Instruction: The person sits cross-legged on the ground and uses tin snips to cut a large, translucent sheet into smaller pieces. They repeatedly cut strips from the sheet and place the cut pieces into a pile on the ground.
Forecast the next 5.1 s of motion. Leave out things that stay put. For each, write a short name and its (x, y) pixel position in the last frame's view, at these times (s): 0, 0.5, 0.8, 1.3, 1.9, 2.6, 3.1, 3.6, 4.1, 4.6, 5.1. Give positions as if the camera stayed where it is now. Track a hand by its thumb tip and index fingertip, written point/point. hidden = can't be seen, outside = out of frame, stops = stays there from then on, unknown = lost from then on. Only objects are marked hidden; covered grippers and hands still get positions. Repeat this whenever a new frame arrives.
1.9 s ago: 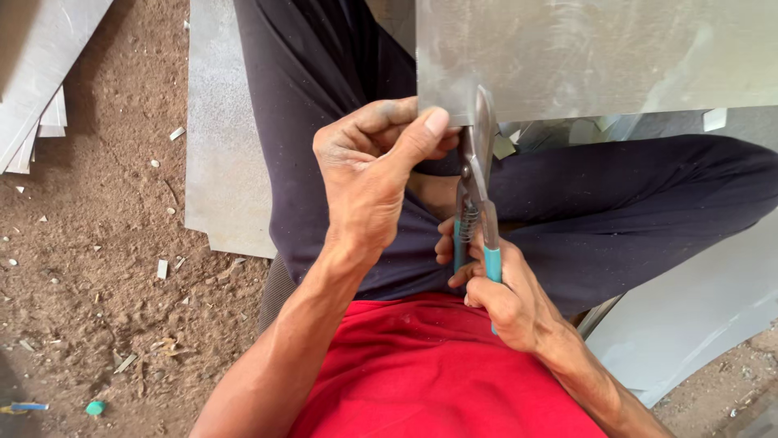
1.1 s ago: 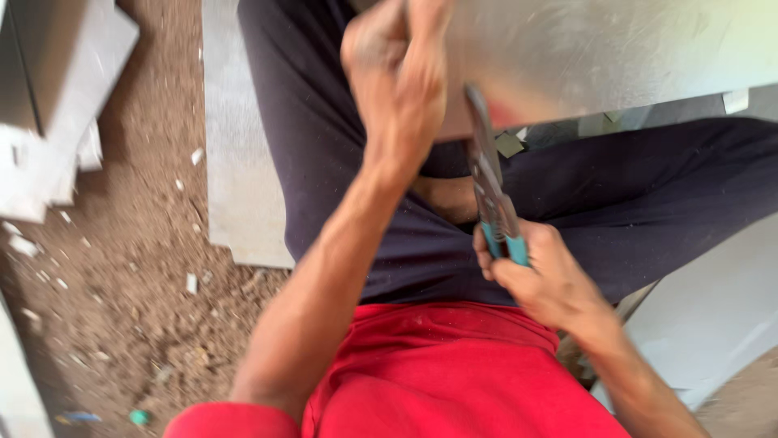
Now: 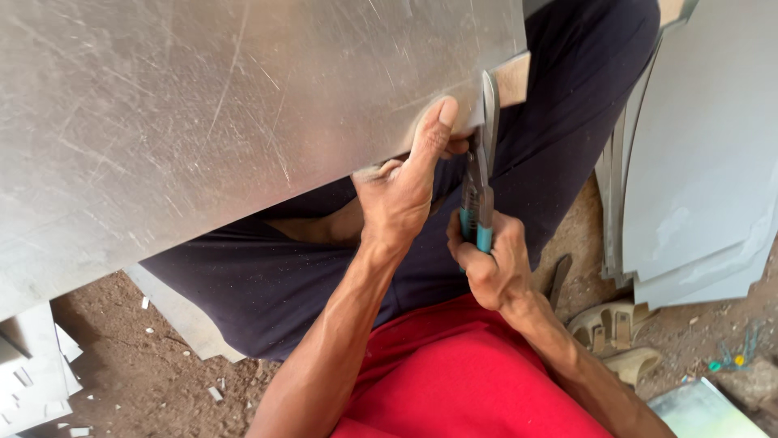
tin snips with teal handles: (479, 173) (497, 172) (491, 188) (374, 196) (377, 190) (440, 172) (447, 164) (471, 154) (395, 204) (358, 188) (389, 178)
large scratched metal sheet: (243, 109) (194, 130) (193, 108) (323, 52) (323, 61) (190, 134) (194, 131) (172, 121) (310, 50) (270, 75) (323, 54)
left hand: (454, 110)/(449, 94) (389, 171)/(389, 157) outside/(2, 249) (258, 173)/(267, 154) (215, 101)/(241, 125) (378, 115)/(387, 100) (376, 113)/(385, 98) (276, 160)/(286, 117) (253, 184)/(261, 170) (254, 184)/(259, 169) (160, 78)/(223, 128)
right hand: (469, 241)/(462, 239) (501, 255)/(492, 248) (494, 257)/(480, 254) (403, 280)/(372, 241) (401, 265)/(399, 266) (445, 265)/(417, 223) (454, 232)/(445, 227) (482, 241)/(477, 240) (437, 286)/(405, 254) (394, 262)/(373, 236) (433, 247)/(417, 236)

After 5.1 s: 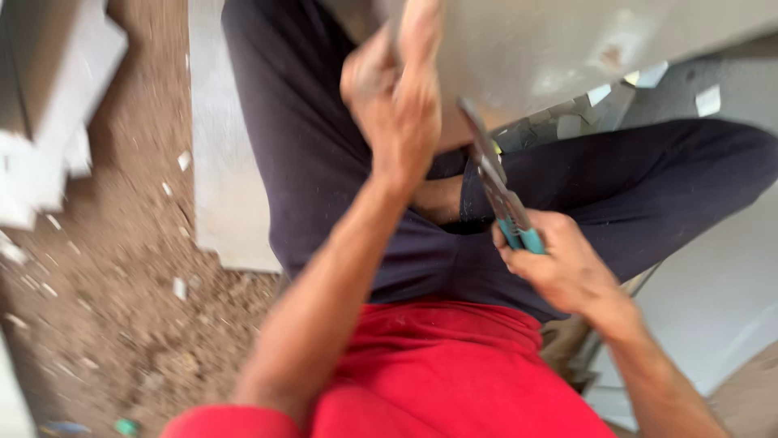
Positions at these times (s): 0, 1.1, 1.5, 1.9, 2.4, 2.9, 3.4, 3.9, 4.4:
tin snips with teal handles: (497, 185) (555, 191) (579, 206) (457, 157) (408, 202) (503, 189) (467, 164) (465, 152) (530, 196)
large scratched metal sheet: (571, 51) (397, 34) outside outside (1, 88) stops
large metal sheet with printed text: hidden hidden hidden outside outside outside outside outside (429, 11)
left hand: (426, 4)/(425, 72) (562, 102)/(549, 89) (560, 130)/(538, 90) (153, 171)/(85, 106) (111, 12)/outside outside (397, 97)/(404, 88) (395, 90)/(401, 88) (434, 57)/(441, 117)
right hand: (516, 261)/(497, 247) (548, 251)/(540, 242) (547, 265)/(532, 249) (465, 245)/(440, 224) (427, 261)/(409, 250) (481, 252)/(467, 242) (485, 259)/(446, 212) (475, 234)/(464, 228) (542, 267)/(510, 235)

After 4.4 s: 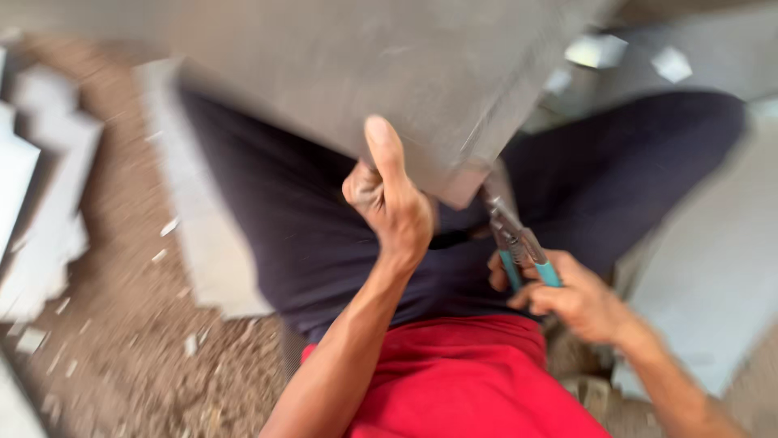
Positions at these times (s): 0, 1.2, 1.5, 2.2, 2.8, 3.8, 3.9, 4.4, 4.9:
tin snips with teal handles: (511, 225) (579, 258) (544, 240) (495, 213) (500, 215) (565, 199) (564, 197) (571, 225) (536, 211)
large metal sheet with printed text: (389, 73) (357, 95) (408, 84) (550, 82) (549, 99) (375, 99) (373, 99) (350, 81) (302, 51)
left hand: (398, 113)/(412, 163) (605, 141)/(573, 135) (429, 117)/(422, 110) (436, 163)/(439, 153) (430, 72)/(430, 115) (554, 135)/(553, 120) (558, 135)/(556, 120) (576, 137)/(562, 135) (101, 132)/(103, 117)
right hand: (527, 295)/(496, 263) (555, 301)/(545, 294) (546, 302)/(536, 300) (507, 301)/(475, 251) (514, 287)/(506, 286) (542, 278)/(523, 236) (543, 276)/(524, 248) (567, 280)/(563, 273) (523, 275)/(511, 269)

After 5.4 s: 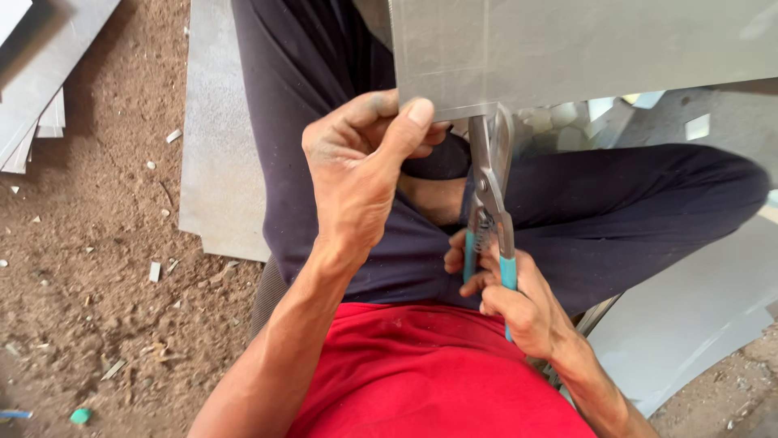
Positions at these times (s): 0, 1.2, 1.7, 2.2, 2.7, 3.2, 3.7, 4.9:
tin snips with teal handles: (490, 204) (523, 225) (583, 226) (569, 226) (574, 229) (515, 213) (511, 190) (597, 184)
large metal sheet with printed text: (577, 51) (474, 48) (468, 64) (499, 67) (467, 26) (644, 82) (611, 72) (423, 54)
left hand: (420, 111)/(423, 100) (454, 62)/(449, 121) (607, 154)/(596, 142) (624, 145)/(608, 133) (419, 67)/(431, 48) (473, 124)/(475, 114) (473, 131)/(478, 126) (603, 120)/(600, 108)
right hand: (491, 294)/(457, 247) (541, 295)/(507, 263) (547, 298)/(533, 244) (554, 276)/(546, 273) (557, 299)/(546, 291) (505, 300)/(478, 256) (505, 272)/(485, 254) (560, 258)/(543, 222)

